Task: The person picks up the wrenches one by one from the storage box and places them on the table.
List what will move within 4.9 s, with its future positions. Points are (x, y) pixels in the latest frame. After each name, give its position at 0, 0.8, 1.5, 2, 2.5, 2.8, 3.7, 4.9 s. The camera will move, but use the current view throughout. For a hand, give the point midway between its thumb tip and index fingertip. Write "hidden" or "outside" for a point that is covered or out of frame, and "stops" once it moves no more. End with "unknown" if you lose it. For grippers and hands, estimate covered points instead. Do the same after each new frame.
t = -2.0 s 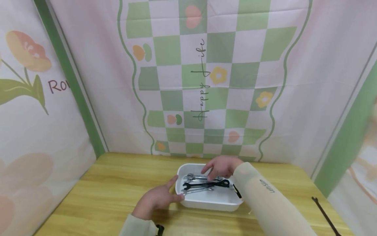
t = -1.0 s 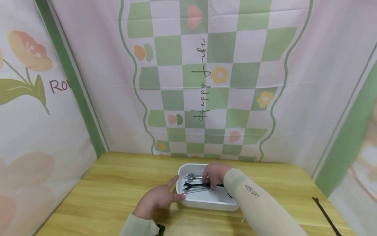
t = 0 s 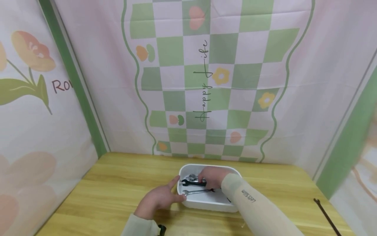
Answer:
black combination wrench: (204, 184) (205, 176) (210, 174) (211, 171) (222, 160) (229, 159) (264, 169) (273, 211)
right hand: (212, 188) (212, 177) (213, 172) (215, 167) (228, 154) (234, 152) (270, 158) (278, 201)

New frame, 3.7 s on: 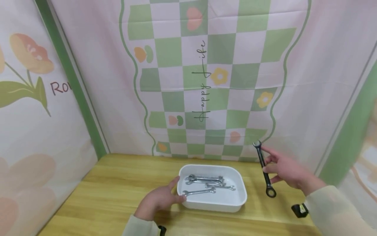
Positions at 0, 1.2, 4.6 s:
black combination wrench: (264, 168) (274, 210) hidden
right hand: (270, 157) (278, 200) unknown

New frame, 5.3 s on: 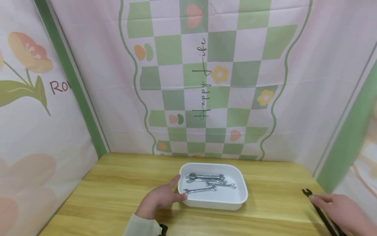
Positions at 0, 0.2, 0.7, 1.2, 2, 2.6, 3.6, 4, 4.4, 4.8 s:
silver open-end wrench: (200, 190) (200, 190) (200, 190) (200, 190) (200, 190) (200, 190) (199, 190) (199, 189) (199, 188) (200, 180)

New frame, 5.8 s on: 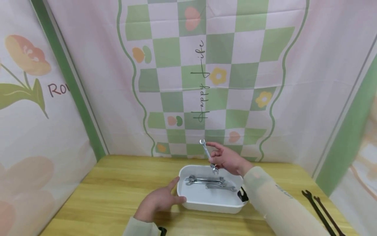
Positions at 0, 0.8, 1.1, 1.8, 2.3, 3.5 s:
silver open-end wrench: (209, 157) (222, 158) (230, 160) (258, 182) (262, 211) (269, 213)
right hand: (215, 151) (228, 152) (237, 153) (264, 174) (268, 203) (274, 211)

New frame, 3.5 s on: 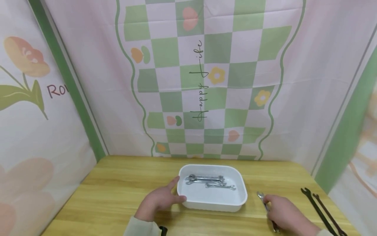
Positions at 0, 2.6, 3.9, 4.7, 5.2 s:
silver open-end wrench: (269, 211) (310, 211) hidden (310, 211) (310, 211)
right hand: (273, 209) (306, 196) (225, 166) (230, 183) unknown

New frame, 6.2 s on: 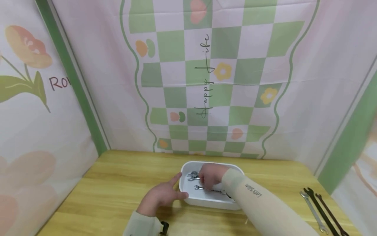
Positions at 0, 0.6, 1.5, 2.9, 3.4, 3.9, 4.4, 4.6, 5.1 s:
small silver open-end wrench: (210, 190) (207, 187) (208, 187) (205, 176) (208, 168) (214, 162) (233, 156) (249, 156) (280, 184)
right hand: (214, 188) (212, 185) (212, 187) (208, 175) (211, 166) (218, 157) (238, 149) (254, 149) (283, 178)

